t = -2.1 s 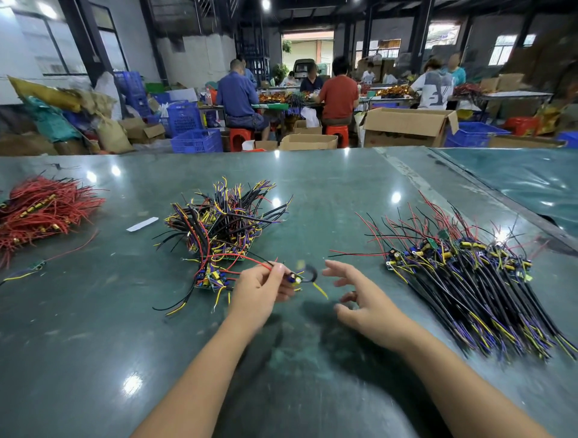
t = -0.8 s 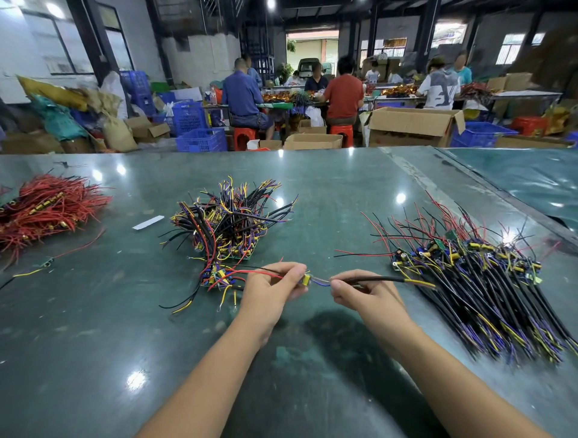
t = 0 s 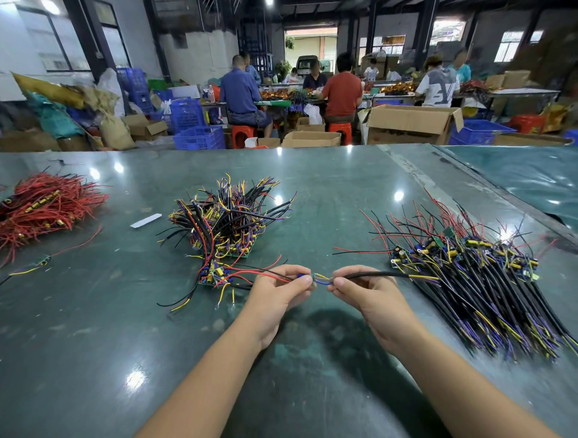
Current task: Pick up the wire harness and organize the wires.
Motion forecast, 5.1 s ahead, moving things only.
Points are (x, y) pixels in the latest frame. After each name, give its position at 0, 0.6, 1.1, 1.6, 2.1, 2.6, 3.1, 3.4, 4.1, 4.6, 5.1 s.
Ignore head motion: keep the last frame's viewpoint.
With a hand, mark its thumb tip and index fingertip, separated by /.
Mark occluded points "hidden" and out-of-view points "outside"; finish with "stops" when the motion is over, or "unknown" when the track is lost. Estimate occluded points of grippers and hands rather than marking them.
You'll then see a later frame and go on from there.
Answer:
wire harness with small circuit board: (309, 277) (305, 273) (303, 282) (303, 278) (299, 274) (294, 269) (289, 274) (307, 256) hidden hidden hidden
wire harness with small circuit board: hidden hidden hidden hidden hidden hidden hidden hidden hidden (244, 253) (322, 271)
wire harness with small circuit board: hidden hidden hidden hidden hidden hidden hidden hidden hidden (237, 256) (312, 270)
left hand: (311, 279)/(311, 274) (308, 275)/(310, 266) (309, 279)/(312, 277) (317, 285)/(312, 277) (311, 280)/(306, 273) (304, 275)/(300, 266) (300, 280)/(298, 272) (310, 285)/(284, 242) (225, 277)/(235, 252) (245, 254)/(238, 239) (304, 275)/(301, 253)
right hand: (335, 281)/(334, 278) (331, 280)/(328, 280) (331, 286)/(333, 281) (331, 277)/(336, 275) (388, 251)/(363, 252) (408, 256)/(397, 273) (341, 273)/(343, 246) (348, 281)/(335, 266) (362, 285)/(355, 276) (325, 300)/(310, 299) (326, 274)/(312, 277)

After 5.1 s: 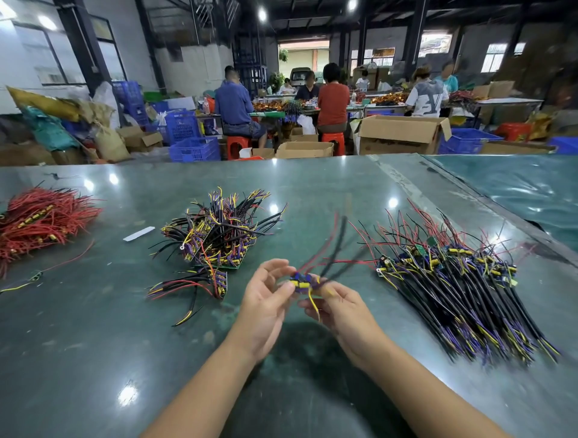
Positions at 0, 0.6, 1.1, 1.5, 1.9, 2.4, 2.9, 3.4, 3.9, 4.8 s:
wire harness with small circuit board: (309, 282) (312, 295) (311, 296) (312, 297) (328, 289) (307, 320) (305, 328) (307, 322) (316, 331) (315, 318)
wire harness with small circuit board: (298, 281) (303, 294) (302, 294) (297, 296) (216, 274) (222, 283) stops
left hand: (291, 286)/(288, 265) (302, 297)/(301, 292) (305, 299)/(310, 297) (295, 298)/(306, 294) (229, 262)/(202, 255) (305, 308)/(308, 306) (312, 307)/(294, 322) (287, 283)/(292, 283) (265, 276)/(270, 279) (279, 269)/(283, 259)
right hand: (312, 284)/(299, 287) (303, 302)/(303, 295) (307, 300)/(304, 298) (311, 297)/(307, 293) (326, 283)/(327, 284) (298, 322)/(299, 323) (296, 328)/(302, 327) (300, 326)/(307, 321) (309, 337)/(315, 329) (309, 326)/(318, 309)

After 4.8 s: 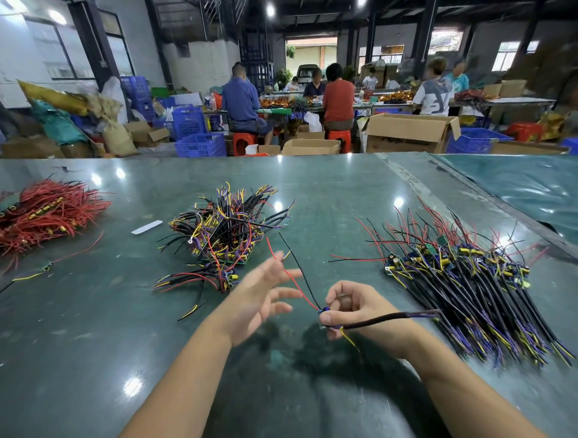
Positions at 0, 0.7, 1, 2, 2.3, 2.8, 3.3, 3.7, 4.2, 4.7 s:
wire harness with small circuit board: (324, 315) (297, 284) (306, 285) (308, 280) (306, 281) (305, 283) (304, 288) (302, 288) (295, 284) (290, 285)
left hand: (289, 265)/(292, 255) (297, 276)/(298, 279) (304, 278)/(306, 280) (306, 276)/(303, 276) (304, 276)/(300, 276) (302, 277)/(302, 272) (302, 279)/(304, 281) (300, 276)/(300, 279) (308, 290)/(300, 281) (302, 289)/(296, 283)
right hand: (318, 323)/(327, 306) (323, 296)/(321, 286) (318, 287)/(314, 292) (323, 291)/(318, 290) (323, 293)/(317, 294) (321, 292)/(316, 298) (324, 294)/(319, 302) (321, 297)/(322, 309) (326, 288)/(326, 302) (337, 288)/(325, 282)

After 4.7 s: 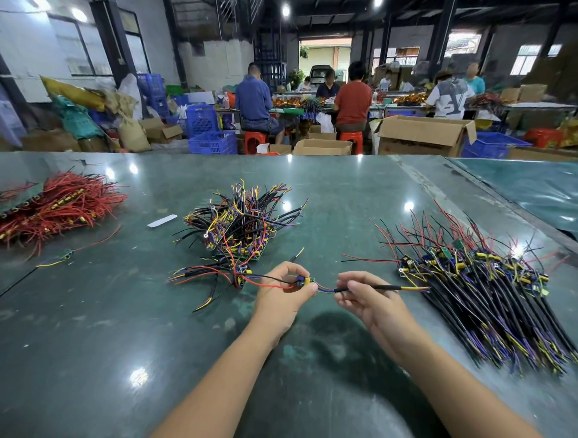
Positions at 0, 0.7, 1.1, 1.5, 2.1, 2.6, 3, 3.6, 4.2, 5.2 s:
wire harness with small circuit board: (303, 282) (310, 273) (299, 274) (305, 278) (288, 272) (283, 268) (286, 270) (293, 273) (285, 268) (479, 259)
left hand: (315, 287)/(309, 280) (320, 277)/(312, 267) (311, 278)/(303, 268) (317, 282)/(311, 273) (297, 271)/(289, 262) (289, 268)/(283, 263) (296, 271)/(290, 264) (302, 274)/(295, 266) (293, 270)/(286, 263) (302, 268)/(304, 264)
right hand: (350, 287)/(339, 280) (389, 267)/(370, 265) (389, 266)/(375, 261) (404, 267)/(391, 261) (378, 267)/(364, 268) (382, 262)/(362, 264) (383, 262)/(370, 266) (367, 265)/(362, 265) (364, 269)/(355, 277) (475, 283)/(473, 268)

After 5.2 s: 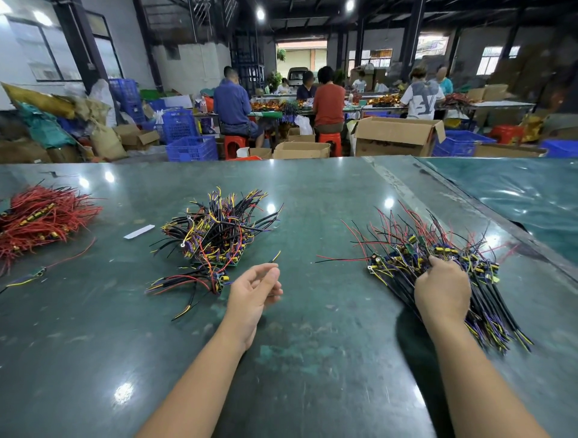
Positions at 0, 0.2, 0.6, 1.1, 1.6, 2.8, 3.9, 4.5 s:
wire harness with small circuit board: (223, 278) (223, 278) (216, 278) (219, 264) (268, 271) (303, 304) (312, 317) (298, 295)
left hand: (276, 271)/(279, 268) (270, 270)/(274, 268) (221, 266)/(222, 260) (225, 258)/(221, 246) (267, 270)/(269, 263) (287, 280)/(300, 288) (241, 258)/(264, 283) (292, 293)/(298, 292)
right hand: (435, 276)/(434, 261) (392, 267)/(388, 253) (366, 278)/(360, 275) (363, 277)/(364, 278) (295, 294)/(294, 307) (302, 297)/(299, 296) (307, 313)/(308, 312) (305, 303)/(318, 293)

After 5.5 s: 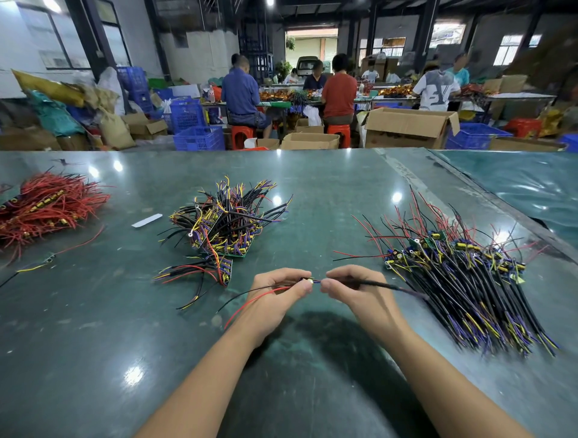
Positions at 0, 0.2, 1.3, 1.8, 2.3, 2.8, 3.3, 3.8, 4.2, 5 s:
wire harness with small circuit board: (308, 282) (305, 281) (294, 279) (287, 275) (283, 274) (266, 269) (279, 271) (285, 272) (283, 267) (454, 244)
left hand: (310, 283)/(313, 276) (305, 280)/(310, 274) (310, 284)/(304, 279) (298, 277)/(297, 275) (294, 276)/(293, 273) (277, 269)/(272, 263) (288, 275)/(286, 269) (260, 251)/(288, 261) (218, 245)/(249, 253) (245, 244)/(261, 243)
right hand: (322, 284)/(326, 280) (322, 287)/(323, 283) (322, 281)/(328, 275) (353, 259)/(335, 261) (392, 251)/(361, 256) (355, 260)/(353, 290) (363, 255)/(380, 237) (323, 293)/(330, 303) (335, 279)/(364, 295) (453, 246)/(462, 279)

